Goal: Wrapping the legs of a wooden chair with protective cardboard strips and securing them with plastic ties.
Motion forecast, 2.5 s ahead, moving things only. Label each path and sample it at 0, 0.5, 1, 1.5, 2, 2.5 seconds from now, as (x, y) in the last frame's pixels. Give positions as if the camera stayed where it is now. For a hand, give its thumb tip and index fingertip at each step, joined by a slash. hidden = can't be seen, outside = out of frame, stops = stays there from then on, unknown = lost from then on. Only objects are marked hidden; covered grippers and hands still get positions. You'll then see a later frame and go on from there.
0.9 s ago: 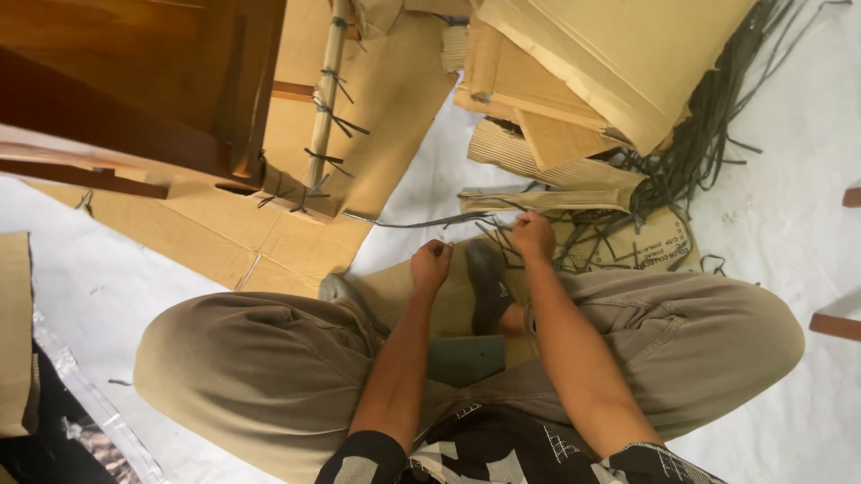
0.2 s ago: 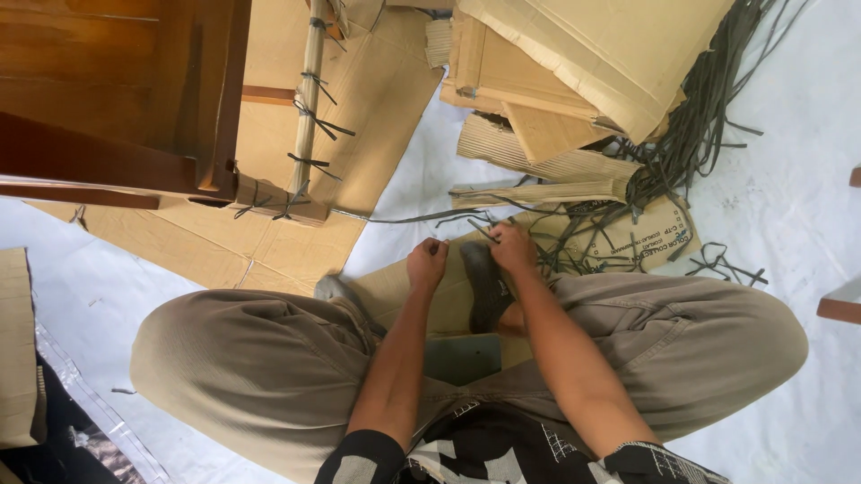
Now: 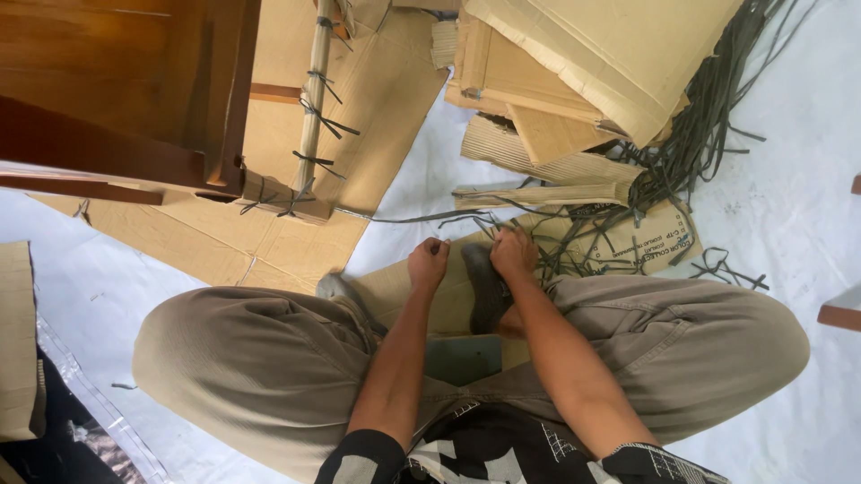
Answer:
short dark plastic tie: (484, 229) (475, 228) (467, 218) (443, 198) (384, 203) (385, 229)
left hand: (447, 242)/(444, 247) (453, 234)/(452, 241) (453, 234)/(453, 239) (441, 202)/(441, 199) (354, 191)/(356, 192) (335, 204)/(342, 200)
right hand: (497, 238)/(499, 240) (494, 232)/(491, 233) (492, 233)/(493, 233) (445, 215)/(448, 209) (426, 212)/(427, 210) (422, 235)/(423, 230)

